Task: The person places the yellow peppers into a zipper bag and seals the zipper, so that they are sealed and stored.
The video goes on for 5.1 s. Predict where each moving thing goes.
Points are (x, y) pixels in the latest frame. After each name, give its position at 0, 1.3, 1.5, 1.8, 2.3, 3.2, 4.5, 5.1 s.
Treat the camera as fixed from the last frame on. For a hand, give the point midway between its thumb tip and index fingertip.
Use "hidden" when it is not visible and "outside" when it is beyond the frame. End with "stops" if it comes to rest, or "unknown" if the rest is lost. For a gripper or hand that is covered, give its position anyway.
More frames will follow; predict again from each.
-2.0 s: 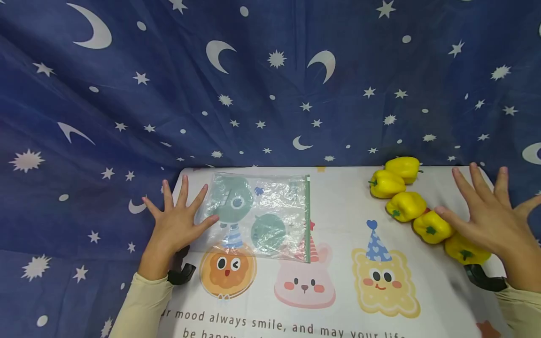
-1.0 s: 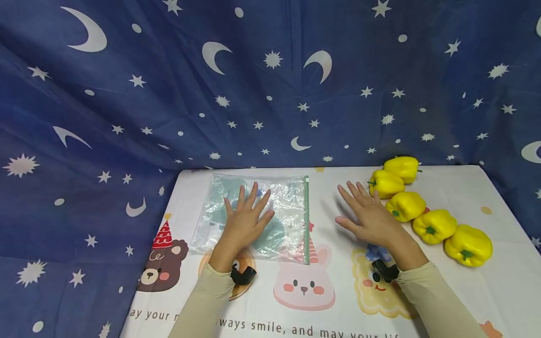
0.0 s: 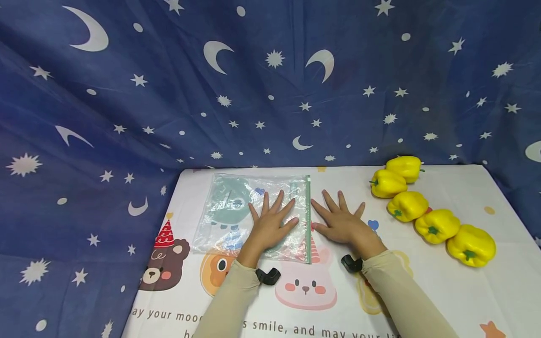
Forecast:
left hand: (296, 209) (295, 216) (293, 215) (287, 213) (283, 212) unknown
right hand: (310, 212) (308, 216) (307, 216) (307, 216) (307, 216) (325, 203) (380, 181) (379, 184)

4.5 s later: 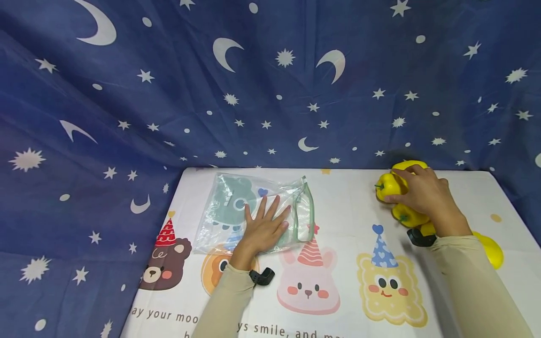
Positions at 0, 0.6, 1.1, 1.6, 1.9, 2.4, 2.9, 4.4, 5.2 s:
yellow bell pepper: (392, 188) (391, 189) (386, 186) (374, 190) (366, 194) (354, 196) (341, 198) (314, 204) (310, 209)
right hand: (386, 184) (385, 187) (382, 184) (371, 187) (365, 192) (356, 194) (346, 198) (323, 206) (320, 212)

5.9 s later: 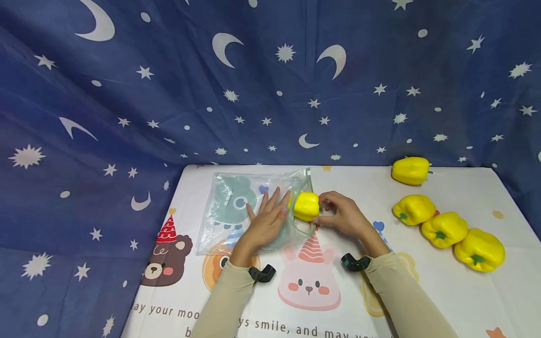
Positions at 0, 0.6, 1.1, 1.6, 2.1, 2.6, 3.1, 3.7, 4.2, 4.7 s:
yellow bell pepper: (304, 206) (304, 212) (305, 219) (302, 220) (295, 219) (290, 220) stops
right hand: (315, 213) (314, 220) (318, 218) (318, 217) (314, 220) (312, 219) (317, 217) (345, 200) (393, 188) (420, 192)

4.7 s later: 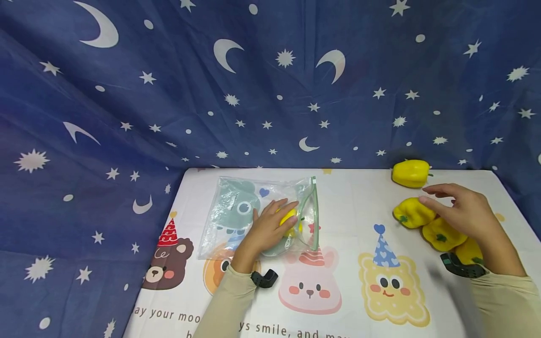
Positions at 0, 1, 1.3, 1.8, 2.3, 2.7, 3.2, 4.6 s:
yellow bell pepper: (414, 212) (413, 212) (412, 213) (411, 210) (405, 205) (394, 205) (378, 207) (340, 210)
right hand: (420, 194) (413, 206) (412, 206) (411, 204) (403, 198) (388, 197) (375, 197) (341, 202)

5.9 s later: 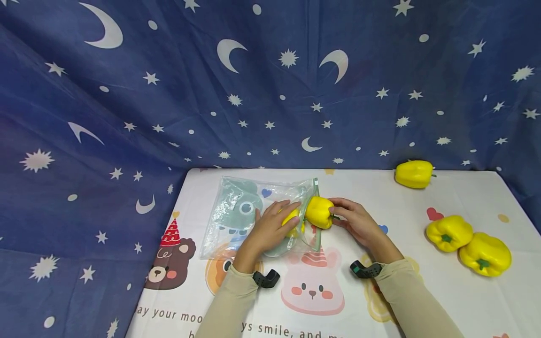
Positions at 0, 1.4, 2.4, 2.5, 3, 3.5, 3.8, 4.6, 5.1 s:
yellow bell pepper: (319, 212) (311, 207) (305, 202) (304, 202) (301, 201) stops
right hand: (326, 204) (328, 209) (324, 208) (323, 208) (322, 208) (323, 206) (322, 208) (331, 205) (360, 195)

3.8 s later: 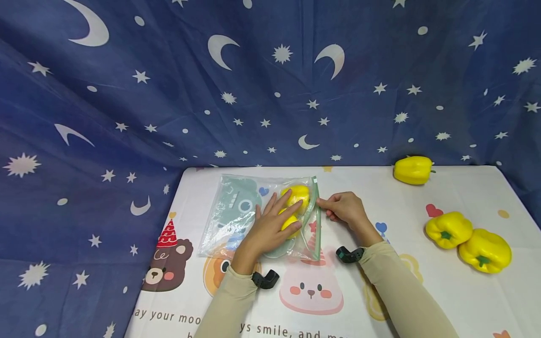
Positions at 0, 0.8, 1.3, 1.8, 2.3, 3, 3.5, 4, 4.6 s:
yellow bell pepper: (448, 229) (448, 229) (448, 229) (448, 229) (448, 229) (448, 229) (441, 221) (430, 210) (409, 209)
right hand: (320, 206) (328, 203) (358, 194) (408, 200) (442, 214) (448, 222) (441, 213) (432, 203) (409, 202)

